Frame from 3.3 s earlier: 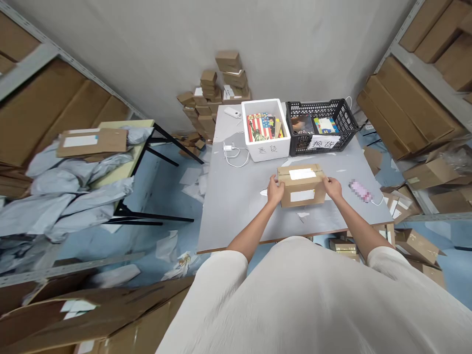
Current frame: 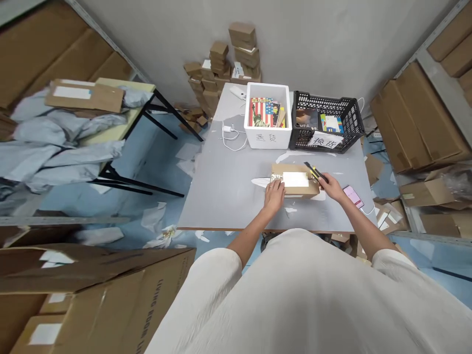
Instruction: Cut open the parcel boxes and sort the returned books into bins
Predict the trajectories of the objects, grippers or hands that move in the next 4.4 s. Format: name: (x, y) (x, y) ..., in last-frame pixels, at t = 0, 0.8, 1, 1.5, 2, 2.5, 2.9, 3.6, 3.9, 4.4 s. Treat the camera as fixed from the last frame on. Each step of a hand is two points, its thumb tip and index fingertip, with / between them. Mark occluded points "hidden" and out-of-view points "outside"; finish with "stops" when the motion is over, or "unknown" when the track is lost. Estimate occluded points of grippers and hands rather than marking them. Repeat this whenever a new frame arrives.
black and yellow utility knife: (316, 173) (292, 179) (291, 179) (291, 179) (297, 179) (305, 179) (315, 179) (338, 184) (334, 186) (327, 182)
left hand: (284, 190)/(286, 184) (283, 192)/(285, 185) (283, 192)/(286, 185) (283, 192)/(286, 185) (282, 193)/(285, 186) (281, 193)/(285, 186) (281, 192)/(285, 186) (295, 193)/(298, 181) (302, 195)/(301, 181) (300, 198)/(302, 182)
right hand: (317, 178)/(316, 178) (293, 180)/(291, 178) (292, 180)/(291, 177) (292, 180)/(291, 179) (299, 181)/(298, 180) (309, 180)/(308, 181) (319, 181)/(316, 181) (341, 186)/(338, 186) (335, 188)/(334, 189) (328, 183)/(327, 184)

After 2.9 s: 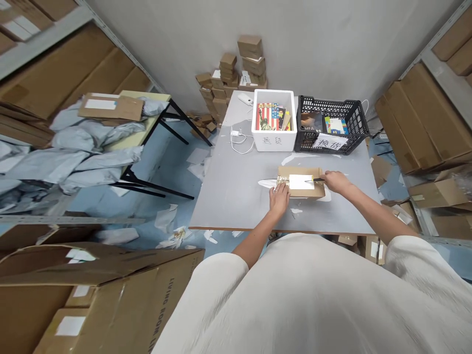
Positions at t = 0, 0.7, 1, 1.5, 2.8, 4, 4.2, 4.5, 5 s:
black and yellow utility knife: (320, 179) (343, 184) (339, 186) (332, 182) (334, 185) (335, 185) (334, 184) (334, 181) (318, 171)
left hand: (287, 193)/(291, 186) (301, 193)/(304, 182) (307, 195)/(307, 182) (306, 198)/(307, 183) (304, 179)/(308, 170) (307, 180)/(309, 168) (306, 180)/(309, 168) (306, 181)/(308, 168) (301, 195)/(300, 180)
right hand: (324, 181)/(322, 181) (347, 186)/(344, 186) (340, 188)/(340, 189) (333, 183)/(332, 184) (336, 188)/(332, 186) (335, 188)/(332, 181) (336, 188)/(333, 181) (336, 185)/(334, 178) (318, 176)/(316, 171)

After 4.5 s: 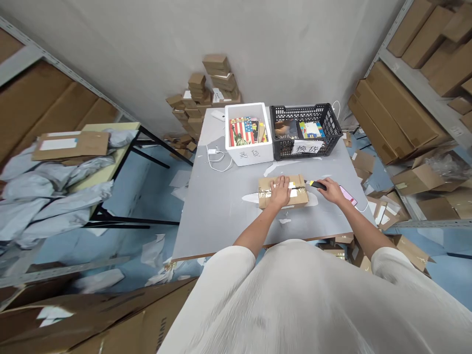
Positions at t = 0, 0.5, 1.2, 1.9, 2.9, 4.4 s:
small cardboard parcel box with white labels: (283, 192) (283, 191) (282, 192) (277, 193) stops
black and yellow utility knife: (317, 185) (299, 177) (296, 189) (302, 185) (307, 190) (308, 190)
left hand: (289, 189)/(289, 176) (286, 204)/(283, 190) (272, 197)/(270, 189) (291, 206)/(290, 186) (285, 211)/(289, 197) (285, 194)/(289, 181)
right hand: (319, 188)/(317, 182) (300, 182)/(298, 177) (295, 193)/(295, 191) (299, 188)/(301, 187) (308, 192)/(307, 192) (311, 191)/(311, 194)

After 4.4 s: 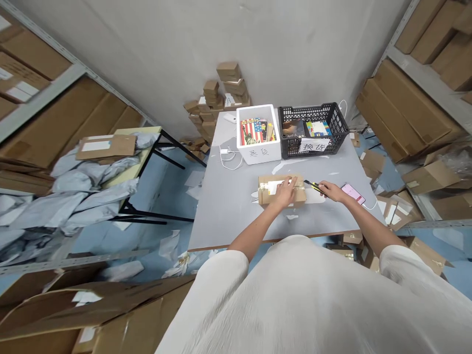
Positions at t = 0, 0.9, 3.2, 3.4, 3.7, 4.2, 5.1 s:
small cardboard parcel box with white labels: (282, 190) (282, 190) (296, 187) (294, 182) (294, 183) (297, 197) (293, 185)
black and yellow utility knife: (315, 186) (314, 194) (322, 182) (321, 185) (316, 188) (322, 178) (294, 183)
left hand: (292, 189)/(296, 177) (291, 186)/(291, 176) (277, 191)/(271, 176) unknown
right hand: (317, 186)/(317, 190) (313, 197)/(310, 192) (320, 183)/(321, 184) (318, 187)/(319, 188) (314, 188)/(316, 190) (319, 179)/(321, 182) (296, 185)/(294, 182)

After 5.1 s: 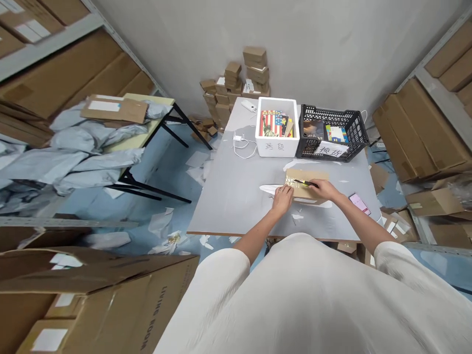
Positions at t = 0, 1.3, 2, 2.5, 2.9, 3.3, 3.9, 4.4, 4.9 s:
black and yellow utility knife: (308, 184) (300, 180) (330, 184) (349, 187) (352, 185) (350, 181) (332, 185) (337, 189) (339, 193)
left hand: (289, 195)/(295, 190) (290, 195)/(295, 190) (288, 197)/(294, 190) (293, 195)/(299, 188) (315, 200)/(318, 187) (315, 200)/(315, 188) stops
right hand: (310, 186)/(307, 183) (303, 182)/(302, 183) (331, 186)/(330, 187) (348, 189)/(348, 189) (352, 187)/(349, 186) (348, 184)/(349, 186) (335, 186)/(332, 187) (338, 191)/(340, 196) (338, 196)/(341, 198)

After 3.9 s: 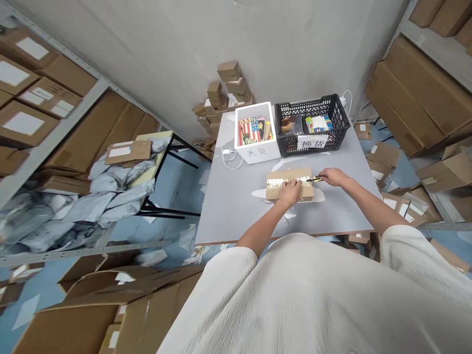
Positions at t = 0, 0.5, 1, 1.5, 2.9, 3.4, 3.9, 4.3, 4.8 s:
black and yellow utility knife: (319, 178) (323, 182) (323, 186) (326, 191) (322, 185) (325, 177) (297, 174) (306, 177) (312, 185)
left hand: (301, 199)/(301, 184) (301, 200)/(302, 185) (302, 201)/(303, 186) (302, 200)/(303, 185) (297, 182)/(297, 170) (296, 187)/(295, 174) (281, 198)/(281, 193) (278, 191)/(278, 185) (296, 186)/(292, 177)
right hand: (321, 178)/(319, 180) (323, 183)/(328, 188) (321, 189)/(327, 190) (323, 192)/(328, 194) (322, 188)/(320, 181) (324, 182)/(324, 176) (299, 178)/(298, 175) (307, 182)/(307, 180) (309, 190)/(311, 188)

